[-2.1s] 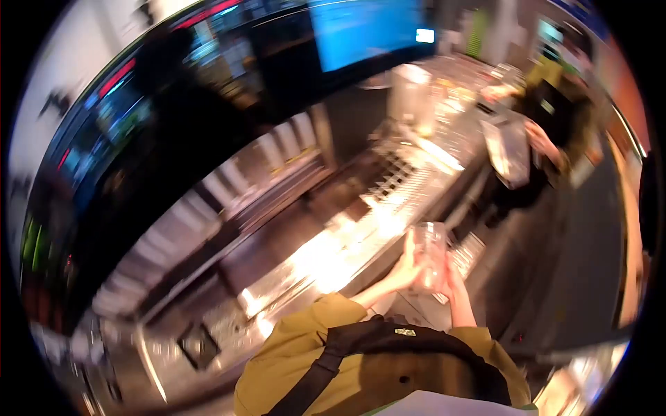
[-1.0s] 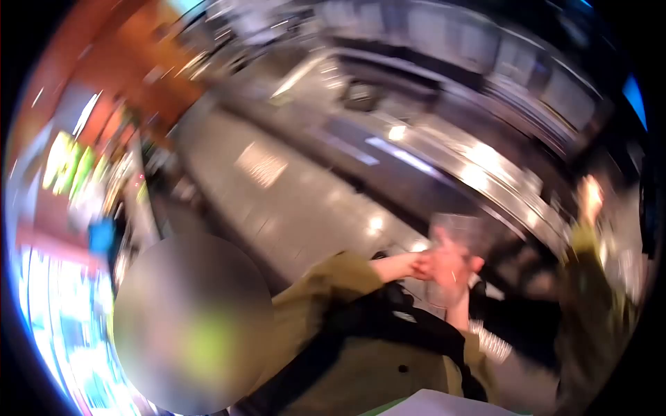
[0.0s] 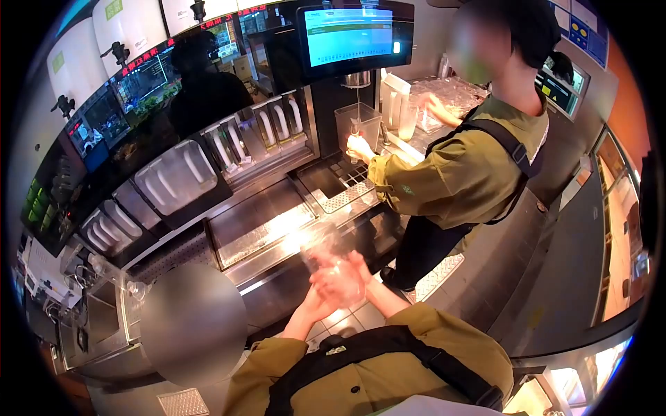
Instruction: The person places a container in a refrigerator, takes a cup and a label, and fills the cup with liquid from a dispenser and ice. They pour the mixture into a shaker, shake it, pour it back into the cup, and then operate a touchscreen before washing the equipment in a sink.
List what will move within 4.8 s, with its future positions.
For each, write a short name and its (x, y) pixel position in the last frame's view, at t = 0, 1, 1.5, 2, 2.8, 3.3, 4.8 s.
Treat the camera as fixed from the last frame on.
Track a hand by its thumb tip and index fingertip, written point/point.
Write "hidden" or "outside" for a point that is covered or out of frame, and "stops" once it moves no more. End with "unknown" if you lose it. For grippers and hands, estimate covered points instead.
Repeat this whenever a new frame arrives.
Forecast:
clear plastic shaker cup: (333, 266) (323, 288) (338, 278) (354, 269) (349, 286) (378, 288) (543, 284)
left hand: (314, 270)/(332, 270) (318, 269)/(339, 266) (330, 265)/(350, 267) (336, 277)/(347, 285) (321, 285)/(348, 282) (337, 286)/(361, 289) (533, 269)/(533, 282)
right hand: (354, 253)/(311, 258) (355, 268)/(311, 276) (370, 263)/(324, 268) (379, 260)/(336, 261) (378, 277)/(336, 279) (402, 289)/(372, 280) (555, 290)/(540, 276)

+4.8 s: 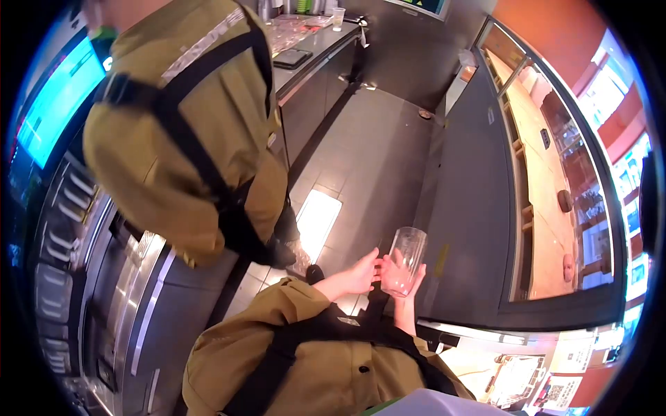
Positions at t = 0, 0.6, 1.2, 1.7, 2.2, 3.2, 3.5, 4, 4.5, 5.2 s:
clear plastic shaker cup: (404, 261) (413, 159) (391, 92) (292, 108) (190, 167) (130, 183) (141, 207) (130, 187) (125, 217) (121, 233)
metal pull-out spray nozzle: hidden hidden hidden hidden (160, 112) hidden hidden (114, 126) (122, 139) (121, 143)
left hand: (377, 246)/(387, 261) (393, 157)/(410, 164) (373, 139)/(373, 142) (290, 152)/(281, 157) (180, 162)/(155, 179) (140, 174)/(117, 198) (142, 190)/(118, 222) (131, 182)/(112, 204) (119, 211)/(107, 237) (115, 228)/(108, 256)
right hand: (427, 265)/(396, 249) (436, 149)/(402, 143) (404, 84)/(378, 89) (303, 95)/(283, 110) (198, 176)/(179, 150) (145, 146)/(146, 141) (125, 162)/(125, 159) (113, 136)/(118, 134) (121, 144)/(127, 142) (121, 147)/(126, 145)

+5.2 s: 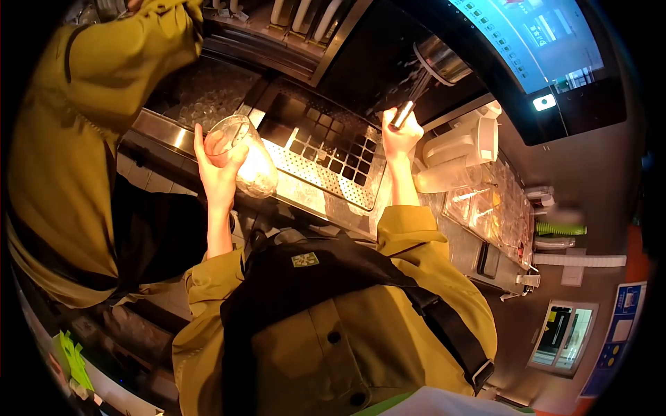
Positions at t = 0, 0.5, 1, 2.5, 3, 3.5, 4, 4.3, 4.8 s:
clear plastic shaker cup: (241, 156) (252, 155) (243, 146) (264, 161) (298, 173) (320, 166) (319, 172) stops
metal pull-out spray nozzle: (402, 114) (396, 129) (396, 141) (398, 159) (410, 149) (407, 158) (404, 153) stops
left hand: (245, 148)/(200, 127) (252, 147)/(209, 125) (241, 139)/(195, 120) (273, 162)/(228, 119) (311, 184)/(265, 138) (334, 179)/(300, 137) (332, 185)/(304, 147) (335, 184)/(312, 147) (336, 186)/(312, 148)
right hand: (394, 107)/(397, 117) (390, 122)/(395, 133) (390, 133)/(393, 144) (391, 150)/(393, 156) (405, 144)/(411, 147) (398, 165)/(413, 165) (351, 200)/(359, 189) (345, 199)/(353, 194) (346, 198)/(353, 194)

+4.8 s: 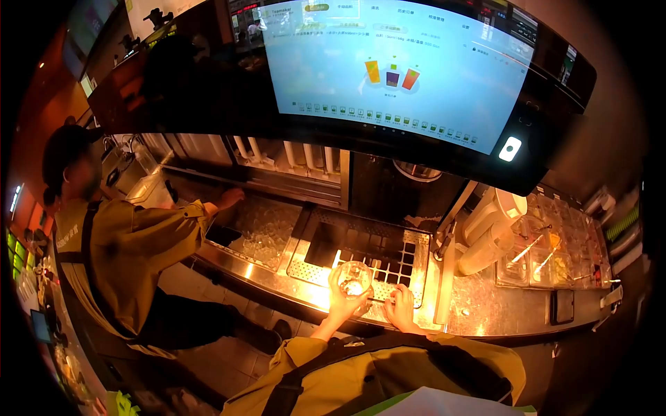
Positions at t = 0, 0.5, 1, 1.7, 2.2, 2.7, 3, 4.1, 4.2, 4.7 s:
clear plastic shaker cup: (353, 285) (352, 285) (348, 284) (354, 282) (374, 227) (377, 218) (411, 199) (414, 196) (416, 195) (407, 198)
left hand: (369, 293)/(340, 268) (368, 293)/(337, 268) (365, 297)/(329, 266) (368, 294)/(334, 266) (386, 219)/(358, 192) (395, 205)/(382, 170) (424, 192)/(409, 157) (419, 188)/(409, 161) stops
right hand: (390, 300)/(395, 295) (388, 300)/(393, 294) (375, 289)/(379, 281) (382, 291)/(384, 280) (416, 271)/(421, 260) (475, 211)/(495, 197) (479, 157)/(503, 157) (415, 314)/(425, 306) stops

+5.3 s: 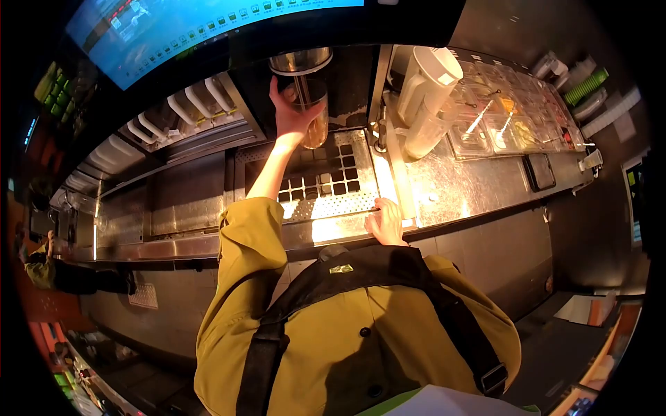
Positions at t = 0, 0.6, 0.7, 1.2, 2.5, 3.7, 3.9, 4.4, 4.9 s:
clear plastic shaker cup: (309, 112) (316, 136) (315, 137) (313, 135) (116, 239) (116, 224) (116, 224) hidden hidden
metal ice scoop: hidden hidden hidden hidden hidden (210, 229) (216, 218) (132, 203) (96, 209)
left hand: (319, 106)/(274, 79) (331, 133)/(288, 115) (331, 135)/(289, 118) (330, 134)/(285, 117) (108, 230)/(94, 241) (106, 224)/(94, 206) (105, 227)/(99, 207) unknown
right hand: (373, 216)/(379, 202) (372, 215)/(376, 203) (372, 215)/(376, 203) (373, 215)/(376, 202) (187, 205)/(185, 201) (212, 218)/(220, 214) (219, 207)/(226, 207) (135, 192)/(140, 194) (90, 198)/(94, 192)

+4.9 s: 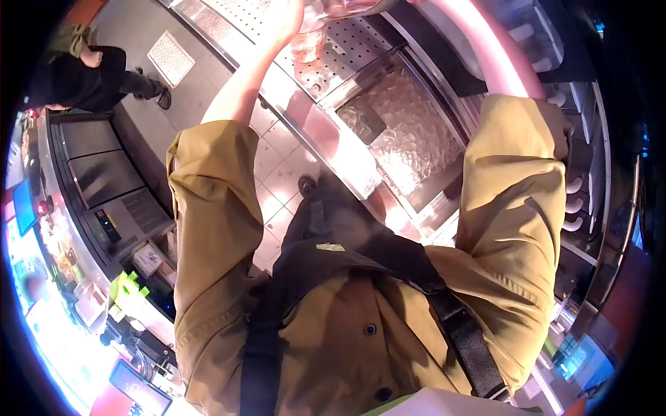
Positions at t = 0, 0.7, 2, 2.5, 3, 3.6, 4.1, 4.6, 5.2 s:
stainless steel sliding ice bin lid: hidden hidden hidden hidden hidden (471, 183) (465, 189) (456, 307) hidden
metal ice scoop: (352, 6) (383, 163) (365, 21) (371, 20) (381, 49) hidden hidden hidden hidden
right hand: outside (404, 160)/(410, 164) (410, 19)/(414, 26) (415, 18)/(419, 25) (407, 57)/(404, 67) (443, 135)/(457, 132) (431, 188)/(431, 183) (428, 338)/(432, 335) (422, 375)/(418, 373)

